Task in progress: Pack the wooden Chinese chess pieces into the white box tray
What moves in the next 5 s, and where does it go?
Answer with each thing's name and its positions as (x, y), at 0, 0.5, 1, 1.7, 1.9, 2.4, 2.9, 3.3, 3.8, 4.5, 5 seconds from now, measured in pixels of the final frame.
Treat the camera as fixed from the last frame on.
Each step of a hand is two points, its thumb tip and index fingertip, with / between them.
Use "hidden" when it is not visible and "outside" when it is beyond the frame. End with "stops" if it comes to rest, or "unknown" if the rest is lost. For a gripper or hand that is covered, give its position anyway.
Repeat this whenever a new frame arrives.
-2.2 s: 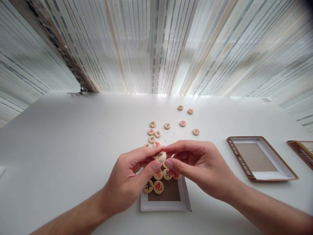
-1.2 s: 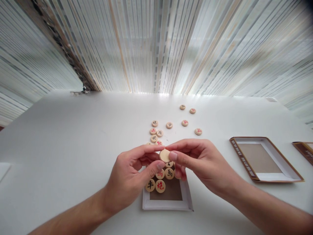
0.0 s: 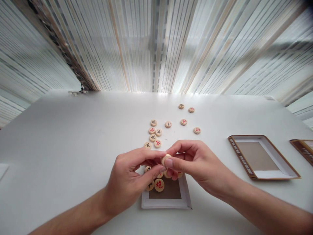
round wooden chess piece with black 卒 character: (167, 161) (167, 162) (166, 159) (166, 161) (165, 158) (164, 158) (171, 167) (174, 191) (171, 188) (169, 185) (169, 186)
left hand: (165, 167)/(172, 158) (164, 168)/(172, 160) (163, 165)/(170, 155) (165, 169)/(168, 156) (164, 165)/(166, 154) (164, 158)/(171, 154) (167, 169)/(177, 161) (153, 152)/(160, 151) (155, 155)/(162, 154) (153, 152)/(160, 153) (149, 147)/(156, 147)
right hand: (163, 170)/(166, 163) (163, 167)/(167, 165) (163, 181)/(164, 162) (161, 158)/(161, 161) (161, 157)/(163, 153) (165, 166)/(158, 158) (173, 175)/(170, 171) (181, 193)/(175, 199) (174, 191)/(174, 201) (173, 188)/(169, 194) (177, 187)/(173, 194)

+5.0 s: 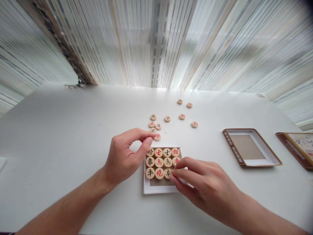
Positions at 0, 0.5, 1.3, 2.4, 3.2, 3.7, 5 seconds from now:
round wooden chess piece with black 卒 character: (158, 127) (158, 127) (166, 139) (172, 161) (170, 162) (170, 158) (174, 164)
left hand: (150, 138)/(156, 138) (146, 131)/(147, 130) (157, 140)/(160, 141) (175, 163)/(175, 161) (177, 169)/(176, 159) (173, 160)/(173, 150) (174, 171)/(185, 159)
right hand: (176, 173)/(172, 180) (170, 135)/(168, 134) (165, 144)/(162, 138) (170, 169)/(170, 157) (169, 169)/(168, 157) (172, 159)/(167, 149) (168, 166)/(172, 173)

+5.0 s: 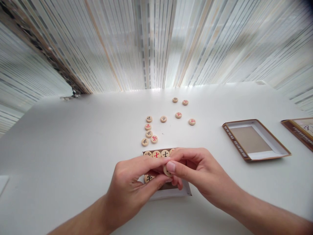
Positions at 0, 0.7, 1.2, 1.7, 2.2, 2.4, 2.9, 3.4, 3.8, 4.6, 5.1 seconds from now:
round wooden chess piece with black 卒 character: (169, 169) (169, 169) (170, 170) (170, 171) (170, 170) (169, 171) (170, 169) (167, 164) (167, 165) (166, 161) (169, 161)
left hand: (170, 175)/(180, 162) (165, 173)/(173, 163) (170, 175)/(178, 164) (172, 176)/(181, 165) (169, 176)/(177, 163) (169, 177)/(177, 164) (167, 175)/(175, 162) (165, 171)/(166, 161) (168, 173)/(167, 161) (168, 166)/(171, 148) (166, 163)/(181, 162)
right hand: (162, 172)/(168, 178) (160, 193)/(164, 173) (162, 175)/(168, 178) (161, 179)/(169, 178) (166, 178)/(167, 179) (166, 181)/(167, 179) (167, 173)/(161, 170) (169, 169)/(162, 161) (166, 177)/(161, 162) (172, 163)/(164, 153) (168, 174)/(167, 156)

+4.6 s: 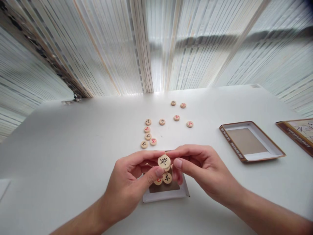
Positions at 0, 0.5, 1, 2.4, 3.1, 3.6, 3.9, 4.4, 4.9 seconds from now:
round wooden chess piece with black 卒 character: (164, 162) (166, 162) (165, 165) (167, 169) (166, 170) (167, 171) (168, 172) (165, 166) (164, 164)
left hand: (166, 167)/(169, 150) (164, 164)/(178, 163) (163, 166)/(168, 160) (166, 176)/(172, 164) (167, 179)/(171, 163) (169, 178)/(176, 165) (169, 180)/(176, 168) (164, 174)/(168, 160) (166, 167)/(172, 154)
right hand: (169, 164)/(162, 155) (165, 174)/(164, 157) (163, 176)/(165, 165) (163, 191)/(163, 168) (167, 165)/(162, 170) (164, 182)/(167, 171) (165, 184)/(169, 173) (167, 169)/(159, 161) (169, 170)/(162, 163)

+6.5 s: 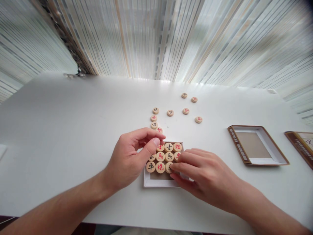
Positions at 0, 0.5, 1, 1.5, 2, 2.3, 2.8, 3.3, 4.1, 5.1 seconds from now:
round wooden chess piece with red 兵 character: (154, 118) (154, 118) (154, 118) (154, 118) (153, 118) (169, 124) (179, 145) (178, 155) (184, 156) (181, 151)
left hand: (158, 139)/(166, 141) (152, 130)/(159, 133) (147, 125)/(148, 125) (144, 124)/(147, 125) (144, 124)/(148, 125) (146, 125)/(149, 125) (173, 144)/(175, 144) (176, 156)/(182, 156) (176, 164)/(189, 152) (175, 158)/(180, 149)
right hand: (174, 168)/(172, 174) (173, 171)/(174, 177) (179, 142)/(177, 145) (157, 123)/(158, 122) (153, 118)/(155, 120) (162, 127)/(168, 127) (180, 155)/(174, 143) (180, 162)/(177, 157) (176, 175)/(176, 154) (179, 164)/(178, 146)

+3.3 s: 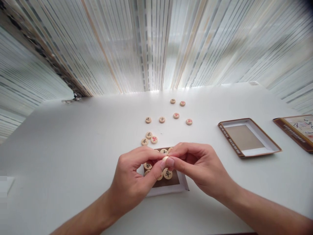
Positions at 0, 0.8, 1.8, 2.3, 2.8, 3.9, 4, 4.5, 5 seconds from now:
round wooden chess piece with red 兵 character: (166, 161) (173, 160) (169, 157) (168, 157) (166, 159) (173, 166) (174, 168) (175, 168) (172, 165)
left hand: (168, 161)/(173, 161) (169, 169)/(177, 156) (167, 163)/(169, 155) (163, 164)/(169, 155) (168, 166)/(172, 153) (171, 171)/(176, 161) (173, 173)/(178, 165) (175, 174)/(180, 165) (173, 176)/(174, 160)
right hand: (166, 168)/(167, 163) (167, 180)/(168, 160) (168, 170)/(166, 152) (170, 163)/(168, 153) (168, 163)/(159, 150) (165, 185)/(171, 169) (165, 185)/(175, 172) (168, 177)/(175, 172) (171, 167)/(169, 170)

